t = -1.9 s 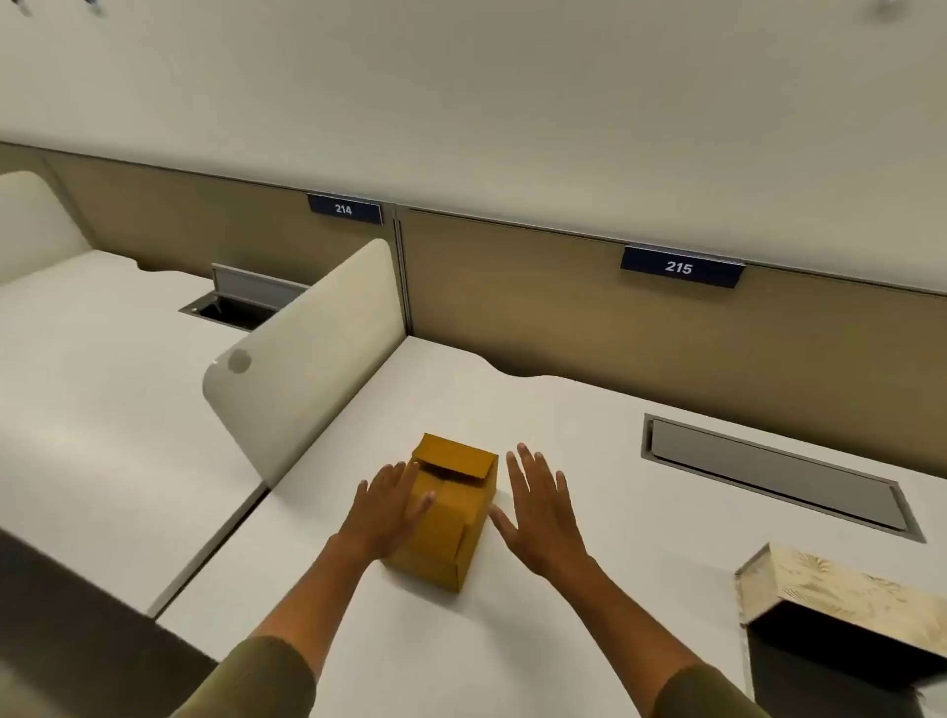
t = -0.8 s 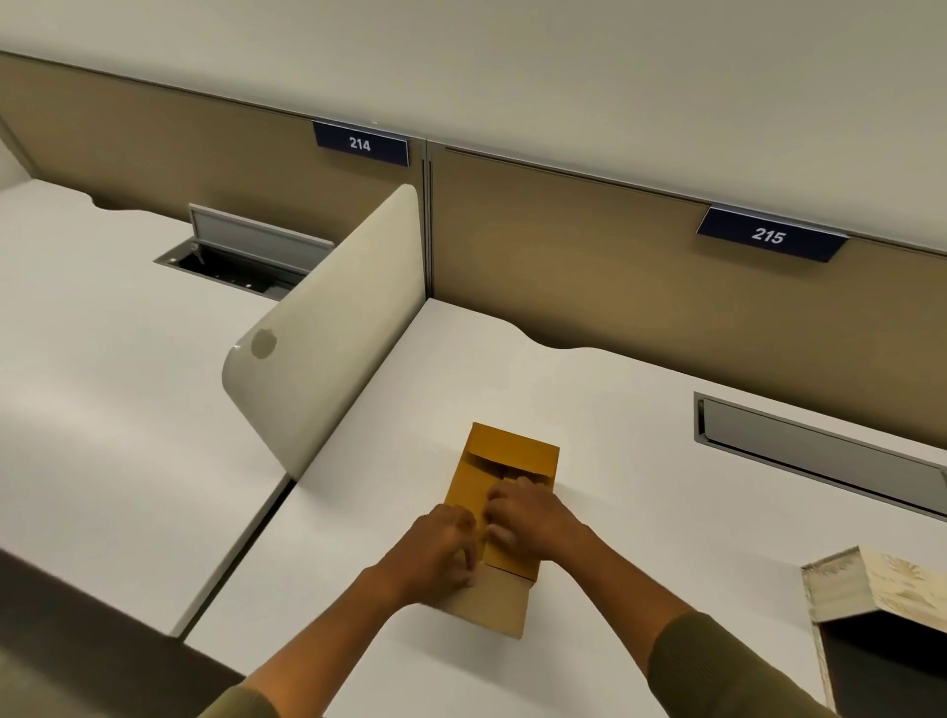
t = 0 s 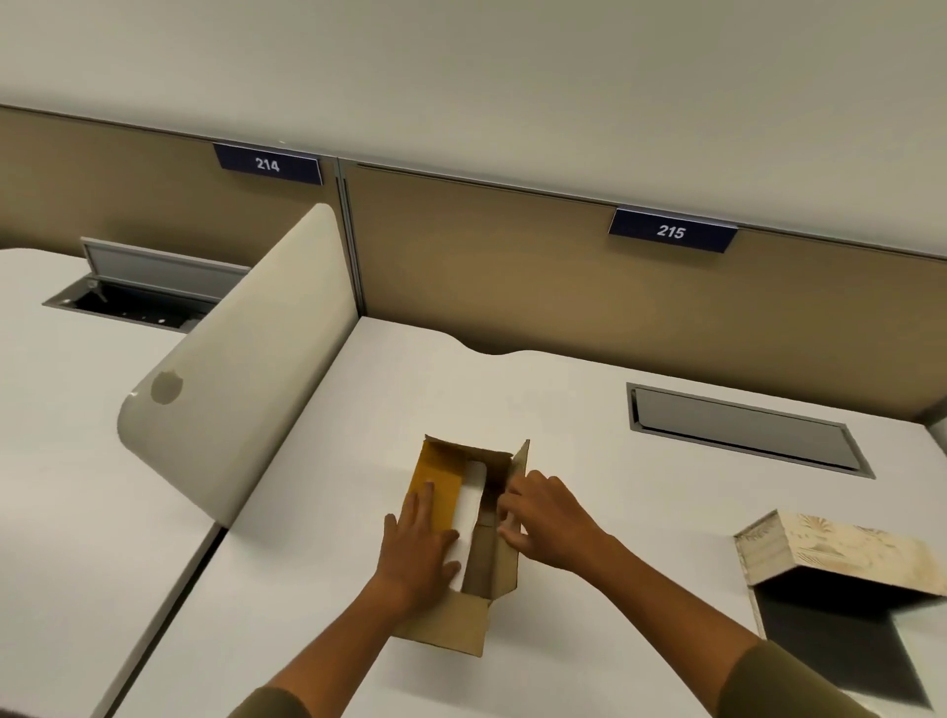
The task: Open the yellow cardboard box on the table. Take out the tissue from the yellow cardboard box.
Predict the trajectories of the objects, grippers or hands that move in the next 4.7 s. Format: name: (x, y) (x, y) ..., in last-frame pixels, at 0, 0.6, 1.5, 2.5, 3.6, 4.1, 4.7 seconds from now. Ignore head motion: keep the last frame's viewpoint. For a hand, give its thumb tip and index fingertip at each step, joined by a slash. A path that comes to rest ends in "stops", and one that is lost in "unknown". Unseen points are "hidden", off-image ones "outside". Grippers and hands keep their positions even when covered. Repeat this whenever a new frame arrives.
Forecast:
yellow cardboard box: (462, 536) (461, 529) (437, 527) stops
stack of white tissues: (468, 518) (468, 518) (455, 521) (450, 511) (480, 489) (645, 455) (809, 632)
left hand: (465, 558)/(457, 531) (398, 508)/(406, 475) (448, 518)/(424, 520) (458, 502)/(431, 509) (487, 453)/(467, 451) (575, 517)/(558, 482) (668, 608)/(680, 563)
right hand: (501, 521)/(505, 512) (521, 544)/(512, 543) (448, 515)/(459, 537) (460, 498)/(442, 520) (480, 441)/(473, 464) (616, 441)/(619, 419) (831, 666)/(839, 593)

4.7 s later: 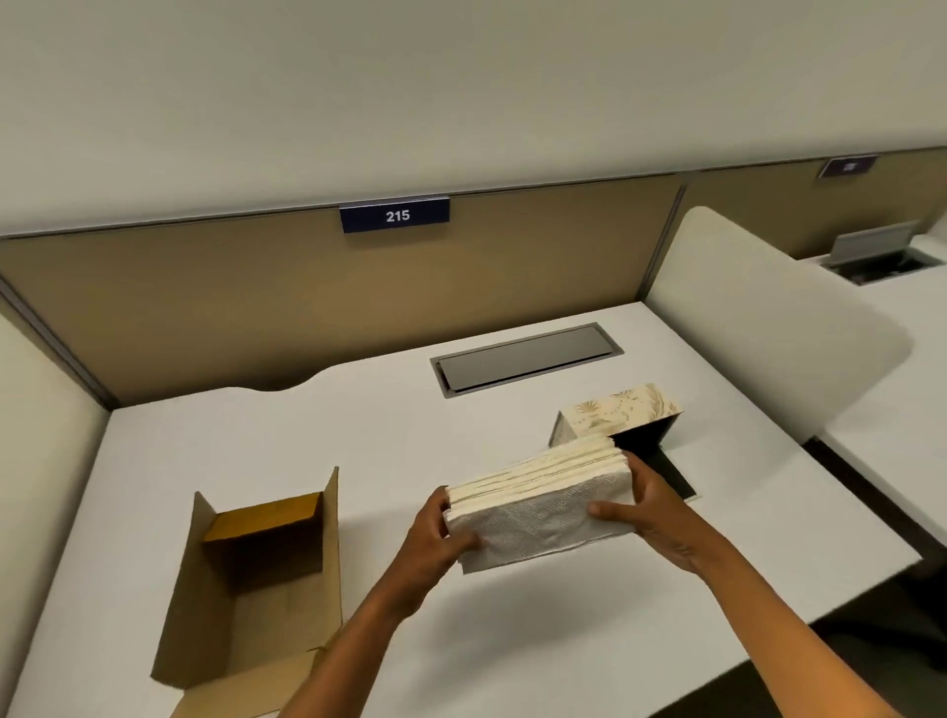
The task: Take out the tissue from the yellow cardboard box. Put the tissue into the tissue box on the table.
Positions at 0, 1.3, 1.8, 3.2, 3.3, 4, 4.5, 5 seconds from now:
stack of white tissues: (539, 503) (660, 457) (654, 469) (671, 444) (667, 445) (663, 443) (659, 446) (680, 442)
left hand: (482, 539)/(481, 496) (611, 494)/(612, 459) (618, 501)/(599, 470) (676, 495)/(638, 450) (672, 497)/(636, 453) (670, 480)/(631, 445) (652, 495)/(623, 453) (655, 467)/(626, 460)
right hand: (589, 513)/(587, 456) (689, 477)/(677, 430) (681, 485)/(673, 449) (692, 454)/(663, 402) (687, 455)/(660, 401) (676, 453)/(653, 405) (676, 453)/(654, 409) (707, 433)/(692, 410)

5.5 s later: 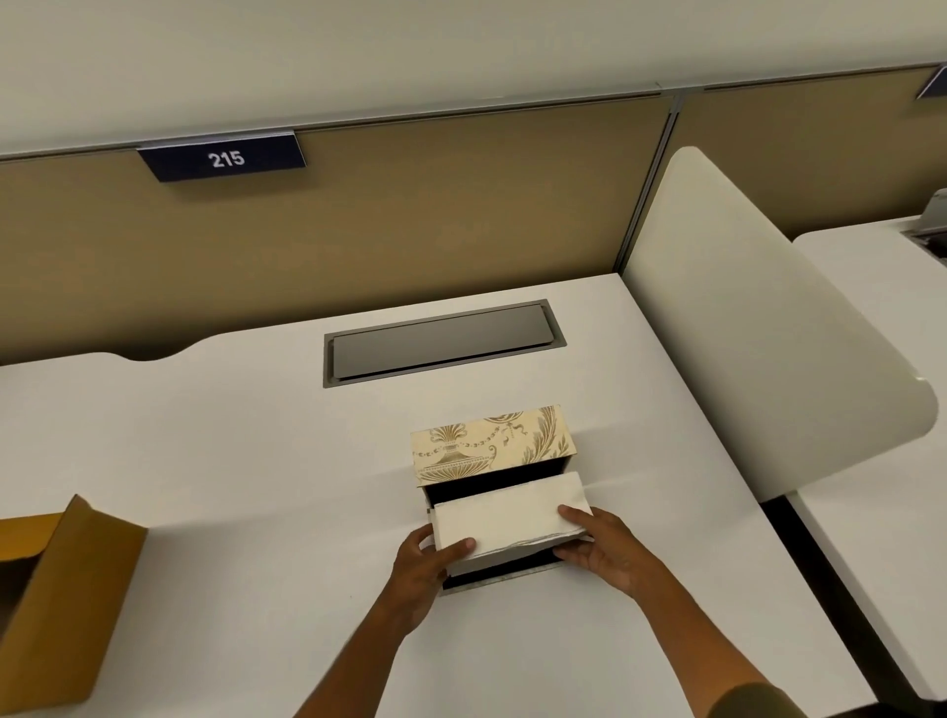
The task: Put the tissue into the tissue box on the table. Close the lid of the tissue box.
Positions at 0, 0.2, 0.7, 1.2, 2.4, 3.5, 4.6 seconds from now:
cream floral-patterned tissue box: (494, 466) (494, 466) (494, 466) (494, 466) (494, 466) (501, 499) (510, 536)
left hand: (478, 546)/(454, 526) (465, 539)/(453, 532) (455, 522)/(447, 505) (448, 515)/(438, 508) (402, 499)/(409, 492) (425, 508)/(425, 509) (432, 596)/(432, 588)
right hand: (559, 514)/(555, 513) (556, 512)/(554, 509) (548, 497)/(550, 495) (555, 481)/(564, 481) (600, 441)/(601, 436) (575, 478)/(580, 468) (593, 571)/(599, 572)

